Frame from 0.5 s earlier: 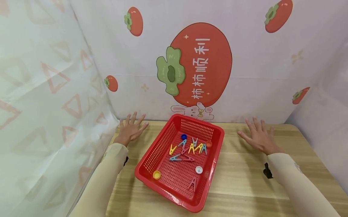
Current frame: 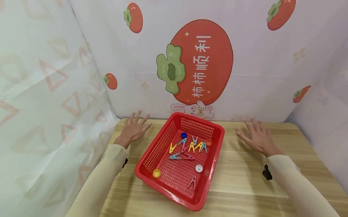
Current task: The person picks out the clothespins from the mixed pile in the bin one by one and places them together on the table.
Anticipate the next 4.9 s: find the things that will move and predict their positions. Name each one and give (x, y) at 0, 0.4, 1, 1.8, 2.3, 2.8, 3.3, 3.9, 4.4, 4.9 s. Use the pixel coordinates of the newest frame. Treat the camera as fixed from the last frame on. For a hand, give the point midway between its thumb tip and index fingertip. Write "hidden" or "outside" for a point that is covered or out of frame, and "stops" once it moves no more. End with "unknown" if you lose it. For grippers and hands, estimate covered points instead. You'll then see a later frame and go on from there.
right hand: (243, 127) (241, 128) (237, 130) (228, 126) (222, 124) (215, 123) (202, 125) (189, 134) (183, 142) (179, 147)

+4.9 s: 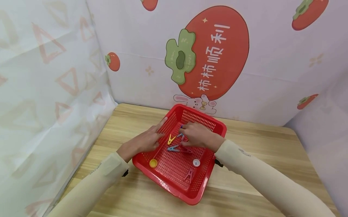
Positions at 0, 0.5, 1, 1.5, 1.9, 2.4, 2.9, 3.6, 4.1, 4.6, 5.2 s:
light blue clothespin: (173, 149) (173, 149) (173, 149) (173, 149) (172, 149) (172, 149) (178, 140) (192, 130) (199, 127) (211, 126) (224, 125)
right hand: (180, 140) (175, 143) (175, 146) (174, 149) (173, 151) (173, 149) (181, 143) (194, 135) (203, 131) (214, 130) (228, 130)

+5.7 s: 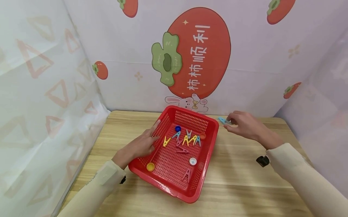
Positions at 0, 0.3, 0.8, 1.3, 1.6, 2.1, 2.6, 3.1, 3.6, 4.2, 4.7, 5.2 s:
light blue clothespin: (223, 121) (231, 125) (238, 133) (237, 138) (237, 142) (236, 146) (236, 147) (235, 147) stops
right hand: (227, 126) (232, 130) (238, 138) (239, 144) (237, 147) (236, 150) (236, 153) (234, 152) (238, 150) (236, 142) (227, 137) (215, 133)

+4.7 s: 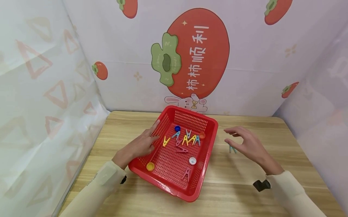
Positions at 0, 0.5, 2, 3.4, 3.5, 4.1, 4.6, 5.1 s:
right hand: (226, 137) (215, 132) (180, 123) (166, 135) (165, 136) (163, 141) (165, 143) (167, 141)

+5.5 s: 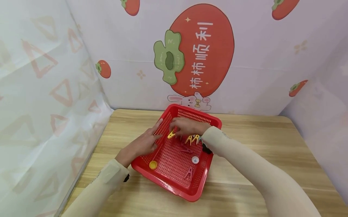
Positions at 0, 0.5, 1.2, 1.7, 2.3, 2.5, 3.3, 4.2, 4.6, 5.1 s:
yellow clothespin: (172, 134) (179, 129) (192, 127) (202, 123) (213, 123) (217, 123) (234, 125) (246, 136) (246, 140) (247, 143)
right hand: (172, 136) (180, 132) (193, 130) (203, 125) (216, 123) (220, 124) (236, 128) (248, 139) (248, 143) (249, 146)

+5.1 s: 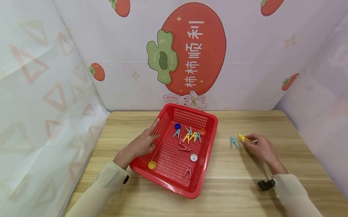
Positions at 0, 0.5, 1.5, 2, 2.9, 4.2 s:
right hand: (245, 141) (245, 142) (245, 144) (245, 145) (249, 137) (221, 121)

